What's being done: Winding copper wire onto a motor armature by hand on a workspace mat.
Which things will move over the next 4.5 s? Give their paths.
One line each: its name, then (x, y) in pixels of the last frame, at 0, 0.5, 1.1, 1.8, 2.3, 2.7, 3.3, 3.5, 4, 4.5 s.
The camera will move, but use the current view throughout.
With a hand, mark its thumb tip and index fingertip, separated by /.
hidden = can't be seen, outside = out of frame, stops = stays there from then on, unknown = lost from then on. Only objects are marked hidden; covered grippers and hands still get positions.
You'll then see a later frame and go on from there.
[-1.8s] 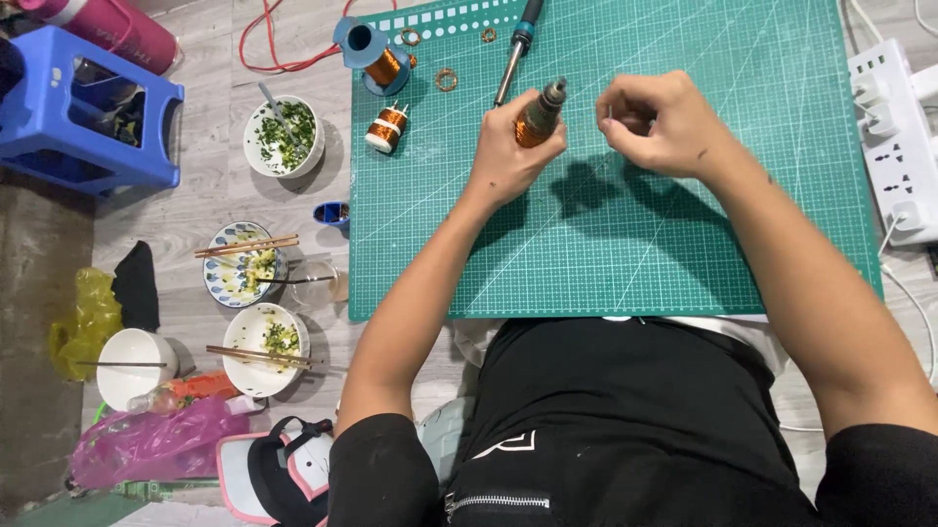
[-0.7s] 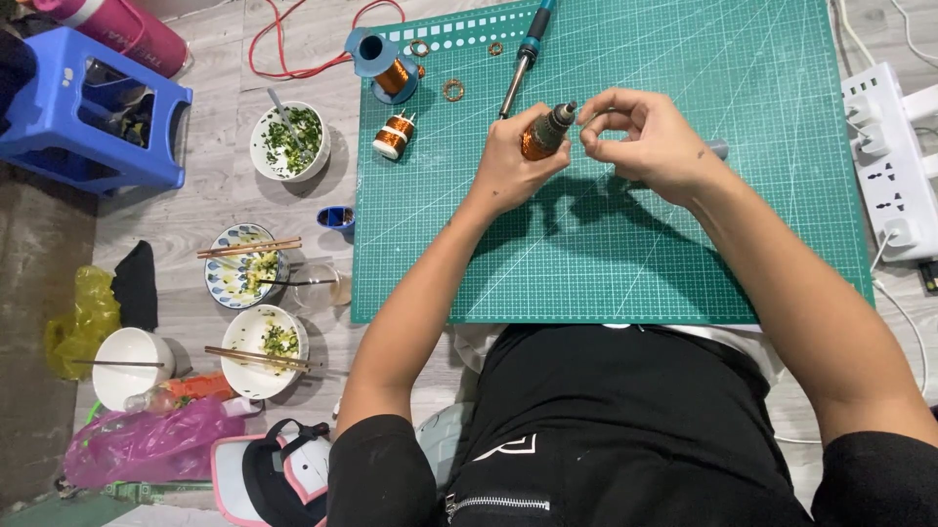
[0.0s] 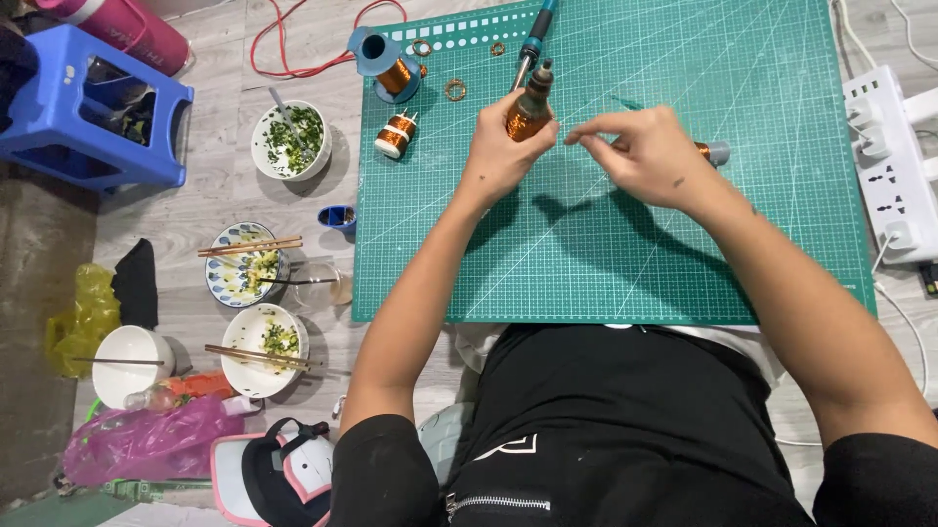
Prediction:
motor armature wound with copper wire: (526, 116) (537, 121) (580, 161) (563, 148) (523, 115) (471, 85) (331, 98) (379, 105) (509, 139) (533, 119)
gray tube spool of copper wire: (690, 155) (690, 155) (690, 155) (690, 155) (690, 155) (680, 155) (754, 33) (744, 34) (796, 123) (796, 123)
left hand: (559, 128)/(553, 125) (553, 142)/(537, 106) (564, 162)/(583, 128) (558, 142)/(581, 121) (544, 133)/(545, 82) (504, 97)/(485, 40) (383, 96)/(325, 46) (430, 119)/(381, 57) (535, 171)/(540, 96) (547, 148)/(554, 79)
right hand: (592, 141)/(576, 140) (589, 165)/(575, 162) (624, 98)/(615, 96) (626, 104)/(626, 79) (690, 104)/(666, 66) (665, 173)/(650, 139) (740, 48)/(718, 20) (744, 48)/(719, 8) (599, 113)/(568, 48) (592, 177)/(573, 171)

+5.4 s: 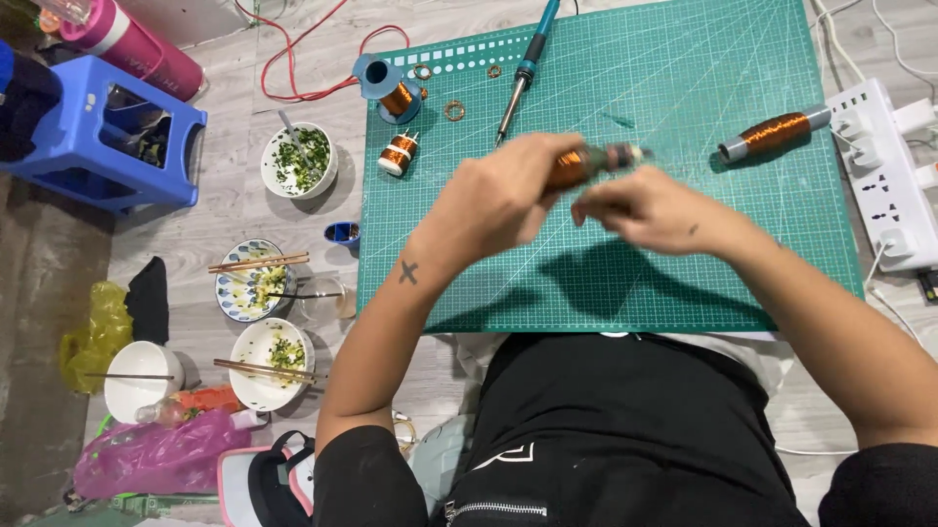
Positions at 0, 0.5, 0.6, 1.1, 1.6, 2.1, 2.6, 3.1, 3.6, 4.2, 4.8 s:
motor armature wound with copper wire: (564, 168) (571, 210) (564, 222) (559, 193) (540, 186) (553, 198) (572, 214) (573, 212) (556, 180) (559, 174) (552, 177)
left hand: (565, 178)/(579, 132) (561, 208)/(577, 175) (563, 219)/(583, 180) (557, 195)/(563, 166) (533, 195)/(535, 172) (549, 212)/(551, 178) (560, 225)/(564, 190) (562, 220)/(562, 195) (547, 199)/(540, 165) stops
right hand: (599, 205)/(588, 215) (613, 142)/(597, 151) (603, 138)/(588, 149) (609, 206)/(594, 211) (580, 236)/(566, 251) (583, 209)/(572, 229) (599, 160)/(579, 175) (602, 179)/(593, 196) (591, 228)/(572, 236) (593, 226)/(582, 238) (590, 214)/(578, 233)

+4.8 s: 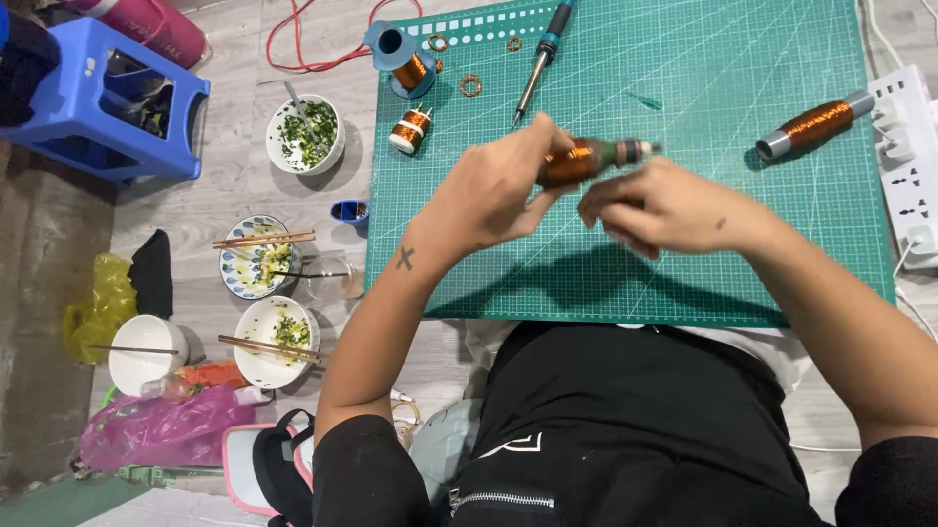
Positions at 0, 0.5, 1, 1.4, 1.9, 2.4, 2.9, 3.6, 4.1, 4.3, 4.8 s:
motor armature wound with copper wire: (570, 161) (585, 201) (589, 209) (558, 149) (570, 177) (578, 212) (565, 172) (553, 139) (601, 191) (623, 205) (554, 104)
left hand: (566, 185)/(558, 147) (569, 221)/(583, 177) (581, 214)/(579, 190) (568, 177)/(578, 121) (575, 207)/(589, 143) (569, 243)/(603, 180) (590, 194)/(601, 143) (576, 156)/(576, 136) (596, 213)/(609, 157) (610, 221)/(650, 169) (578, 106)/(580, 88)
right hand: (608, 201)/(594, 221) (622, 180)/(614, 183) (642, 167)/(627, 172) (612, 219)/(610, 241) (635, 204)/(612, 207) (636, 176)/(620, 179) (631, 168)/(637, 197) (661, 174)/(638, 174) (659, 129)/(643, 132) (659, 127)/(648, 129) (672, 110)/(621, 87)

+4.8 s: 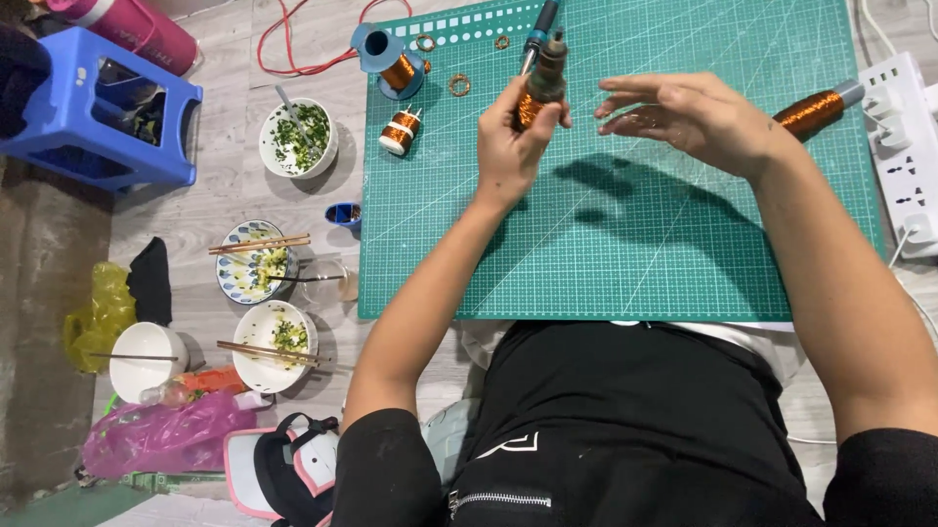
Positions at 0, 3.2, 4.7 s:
motor armature wound with copper wire: (538, 102) (171, 127) (590, 257)
left hand: (562, 104)/(564, 86) (124, 133)/(159, 86) (568, 272)/(580, 236)
right hand: (654, 106)/(605, 84) (921, 43)/outside (621, 204)/(619, 218)

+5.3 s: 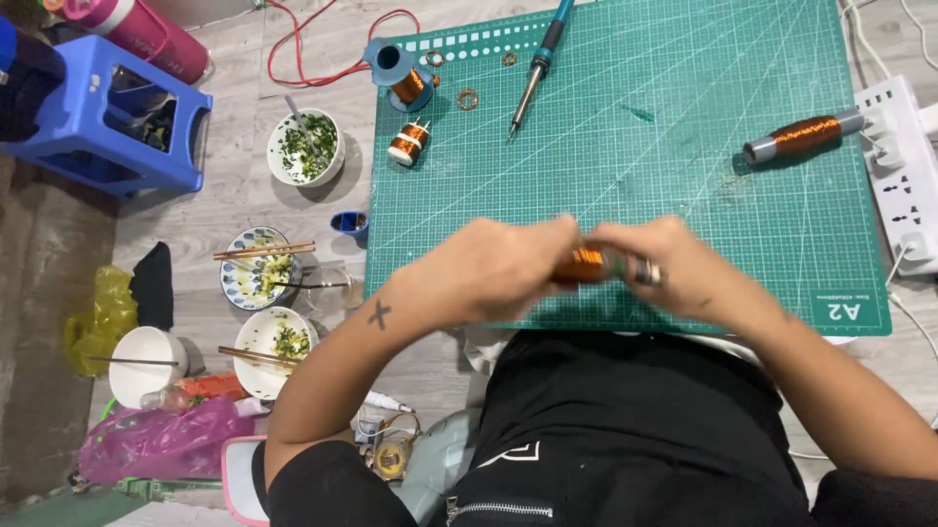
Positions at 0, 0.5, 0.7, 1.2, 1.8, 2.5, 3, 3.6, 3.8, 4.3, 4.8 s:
motor armature wound with copper wire: (580, 263) (561, 230) (568, 248) (583, 286) (544, 198) (567, 155) (584, 145) (596, 159) (597, 159) (591, 164) (558, 140)
left hand: (556, 277)/(558, 247) (546, 244)/(551, 213) (542, 250)/(553, 230) (576, 299)/(596, 257) (564, 208)/(576, 191) (590, 157)/(611, 135) (599, 133)/(621, 120) (620, 158)/(629, 150) (620, 160)/(629, 145) (622, 162)/(622, 152) (575, 126)/(580, 123)
right hand: (616, 268)/(580, 246) (594, 268)/(609, 294) (606, 275)/(593, 258) (626, 249)/(614, 254) (662, 245)/(650, 204) (676, 228)/(675, 188) (673, 199)/(676, 176) (676, 196)/(676, 175) (659, 215)/(655, 182) (647, 201)/(644, 189) (655, 124)/(647, 121)

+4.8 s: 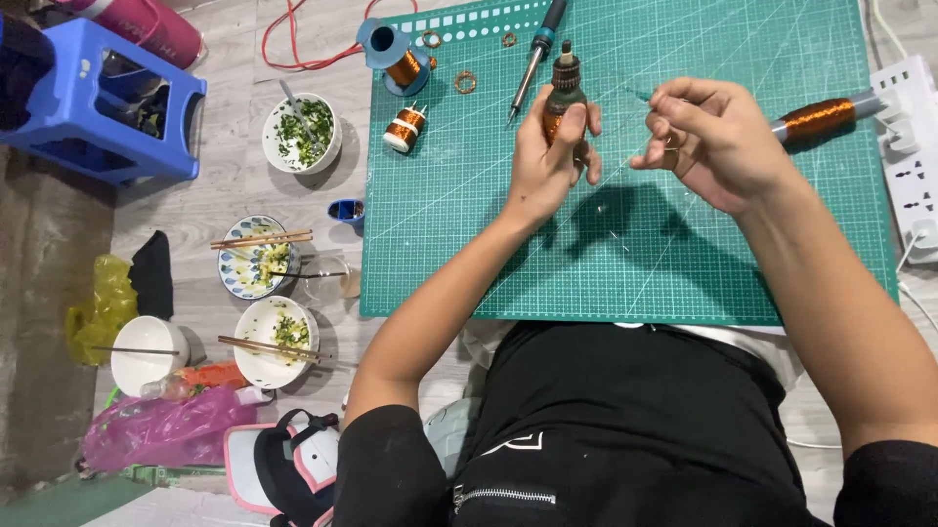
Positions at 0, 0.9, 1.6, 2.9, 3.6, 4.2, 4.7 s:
motor armature wound with copper wire: (564, 123) (570, 125) (565, 124) (570, 132) (576, 133) (572, 129) (581, 135)
left hand: (582, 108)/(588, 105) (587, 115)/(595, 117) (575, 105)/(590, 123) (578, 111)/(603, 120) (578, 111)/(604, 119) (569, 102)/(602, 112) (591, 112)/(607, 125)
right hand: (665, 107)/(656, 103) (682, 103)/(677, 85) (635, 174)/(646, 175) (657, 138)/(633, 108) (639, 137)/(633, 114) (633, 160)/(647, 139) (663, 130)/(669, 133)

